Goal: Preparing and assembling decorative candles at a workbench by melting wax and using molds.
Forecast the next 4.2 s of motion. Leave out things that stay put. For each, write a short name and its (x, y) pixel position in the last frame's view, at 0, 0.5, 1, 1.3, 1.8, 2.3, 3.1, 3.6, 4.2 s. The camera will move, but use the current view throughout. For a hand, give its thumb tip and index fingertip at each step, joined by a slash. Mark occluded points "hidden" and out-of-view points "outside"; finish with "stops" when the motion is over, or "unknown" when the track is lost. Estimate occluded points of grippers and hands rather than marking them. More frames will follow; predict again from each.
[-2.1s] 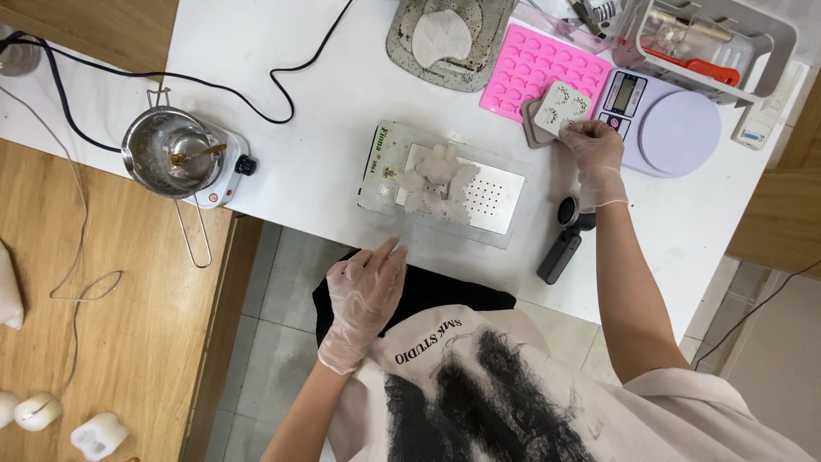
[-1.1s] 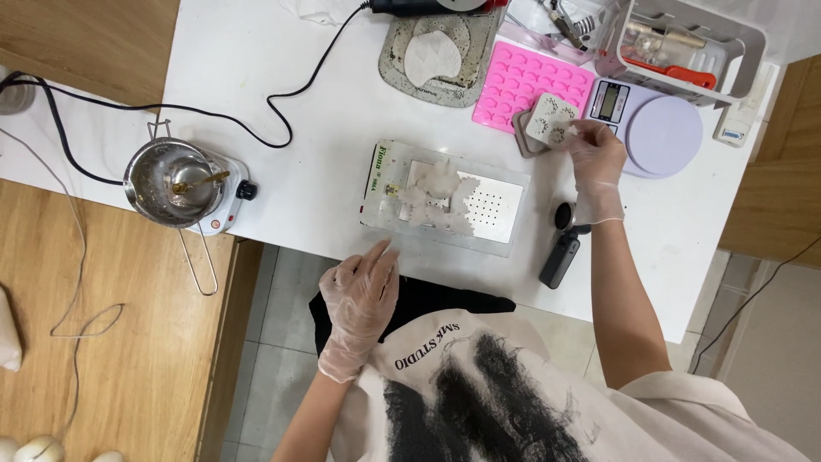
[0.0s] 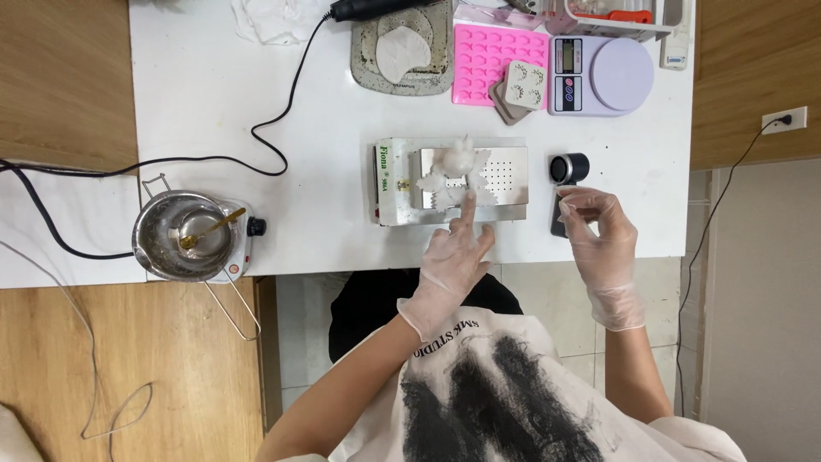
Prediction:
small white wax piece: (564, 205) (557, 198) (531, 210) (422, 263) (290, 301) (199, 311) (201, 303) (269, 307) (259, 311)
gold long-handled spoon: (212, 228) (212, 228) (212, 228) (212, 228) (212, 228) (205, 241) (223, 228) (222, 228) (227, 238)
left hand: (481, 268)/(487, 229) (483, 265)/(485, 222) (490, 270)/(482, 233) (420, 268)/(427, 260) (293, 304)/(293, 299) (195, 319)/(203, 308) (202, 312)/(195, 302) (270, 313)/(269, 307) (257, 320)/(257, 313)
right hand: (561, 209)/(571, 205) (554, 201)/(564, 194) (527, 213)/(529, 206) (433, 257)/(426, 253) (299, 249)/(296, 232) (246, 206)/(252, 200) (269, 197)/(266, 204) (270, 194)/(262, 204) (265, 197)/(264, 211)

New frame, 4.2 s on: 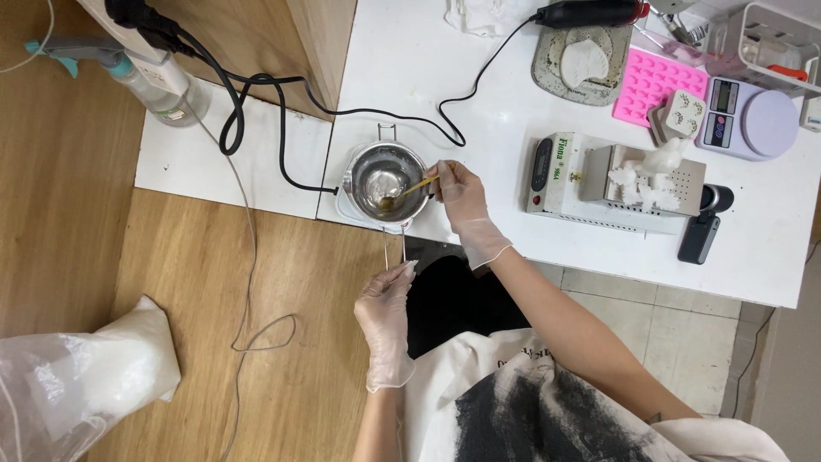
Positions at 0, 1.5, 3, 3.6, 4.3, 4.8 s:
small white wax piece: (410, 266) (373, 206) (366, 204) (369, 203) (358, 200) (364, 198)
left hand: (408, 273)/(407, 267) (368, 219)/(372, 207) (354, 225)/(361, 207) (359, 219)/(364, 205) (351, 216)/(352, 203) (357, 214)/(360, 200)
right hand: (440, 163)/(429, 176) (457, 175)/(444, 183) (453, 151)/(438, 166) (434, 177)/(427, 181) (440, 157)/(428, 171) (441, 158)/(428, 169)

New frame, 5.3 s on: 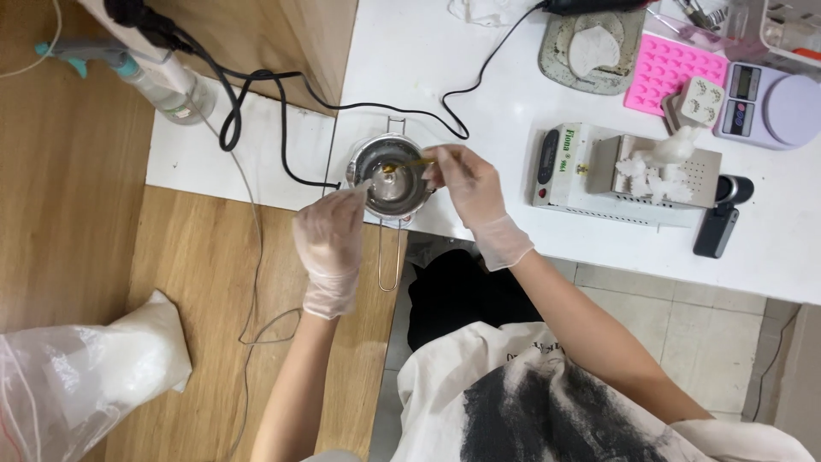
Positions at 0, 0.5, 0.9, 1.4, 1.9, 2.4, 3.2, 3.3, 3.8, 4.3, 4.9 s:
small white wax piece: (367, 185) (496, 224) (610, 234) (608, 226) (611, 222) (609, 222) (614, 217) (615, 217) (612, 217) (600, 214) hidden
left hand: (368, 196)/(365, 193) (487, 230)/(486, 225) (607, 237)/(601, 235) (606, 231)/(592, 232) (610, 230)/(597, 232) (607, 229)/(596, 228) (598, 229)/(585, 225) (601, 227)/(587, 224) (583, 222)/(589, 226) stops
right hand: (438, 156)/(427, 154) (549, 245)/(555, 207) (781, 261)/(776, 241) (779, 244)/(772, 222) (777, 241)/(766, 221) (752, 245)/(744, 223) (656, 245)/(651, 207) (655, 243)/(653, 204) (656, 243)/(647, 203) (665, 239)/(668, 211) (784, 158)/(783, 145)

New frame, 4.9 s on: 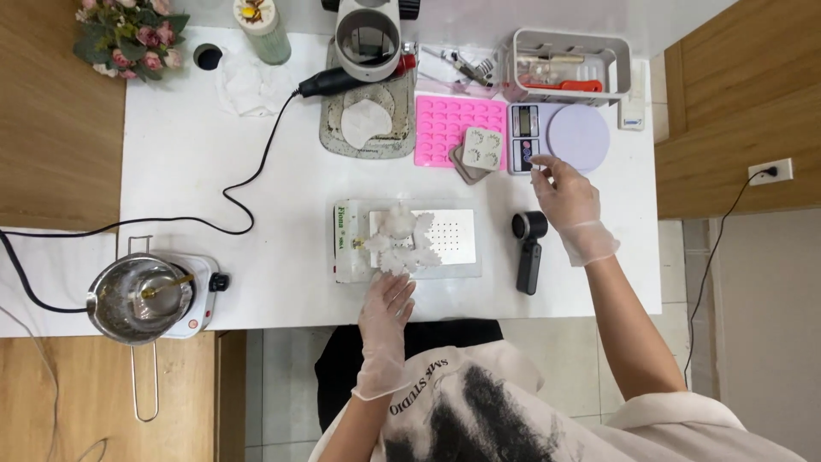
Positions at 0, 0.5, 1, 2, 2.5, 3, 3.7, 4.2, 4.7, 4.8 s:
yellow sculpting tool with white tips: hidden hidden (479, 217) (433, 306) (432, 298) (435, 298) (438, 296) (437, 293) (441, 296) (446, 297)
left hand: (378, 279)/(395, 276) (361, 287)/(378, 279) (368, 281)/(385, 272) (379, 271)/(402, 270) stops
right hand: (536, 174)/(536, 161) (493, 204)/(496, 198) (483, 225)/(491, 213) (413, 293)/(421, 288) (409, 286)/(419, 286) (411, 284)/(422, 288) stops

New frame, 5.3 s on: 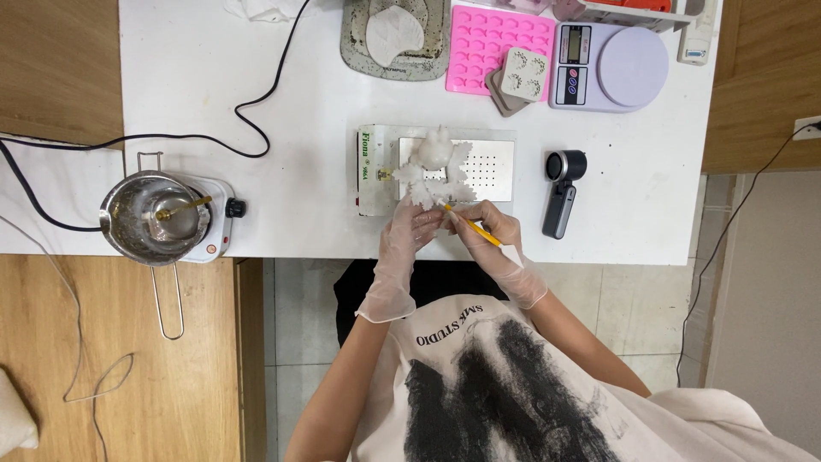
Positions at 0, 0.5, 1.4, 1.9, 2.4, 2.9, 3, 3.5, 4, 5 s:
left hand: (406, 198)/(426, 207) (405, 200)/(425, 210) (410, 202)/(432, 209) (417, 207)/(431, 209) (418, 209)/(431, 208) (421, 207)/(431, 208) (422, 207)/(433, 207) (424, 206)/(436, 207) (420, 202)/(435, 209) (420, 201)/(433, 208)

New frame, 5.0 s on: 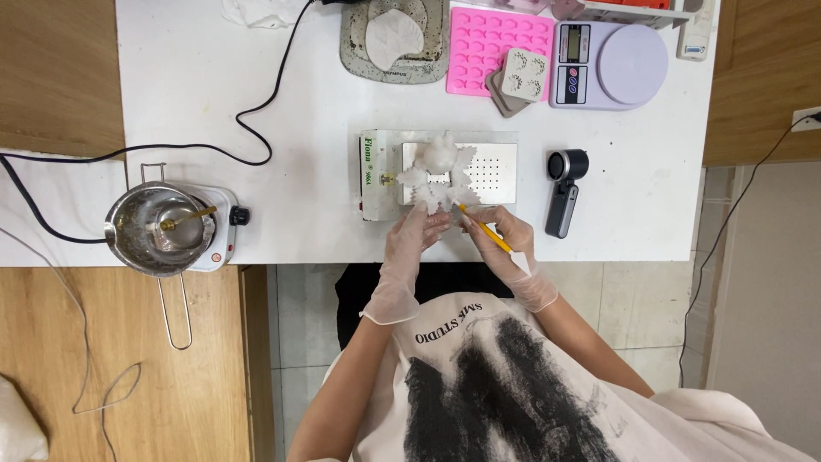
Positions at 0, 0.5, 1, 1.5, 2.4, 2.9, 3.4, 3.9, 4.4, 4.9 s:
yellow sculpting tool with white tips: (493, 236) (493, 239) (482, 241) (483, 240) (484, 242) (484, 240) (513, 232) (561, 172) (514, 159) (526, 162)
left hand: (422, 204)/(435, 211) (420, 205)/(434, 212) (421, 207)/(435, 213) (421, 207)/(435, 214) (421, 209)/(435, 213) (421, 206)/(433, 210) (420, 204)/(433, 209) (417, 216)/(429, 216) (400, 237)/(411, 232) (365, 265)/(378, 260)
right hand: (468, 223)/(475, 221) (465, 225)/(472, 224) (454, 228)/(460, 226) (456, 228)/(461, 228) (457, 228)/(464, 228) (456, 227)/(462, 225) (483, 215)/(492, 211) (558, 164)/(556, 151) (530, 165)/(521, 147) (445, 46)/(432, 6)

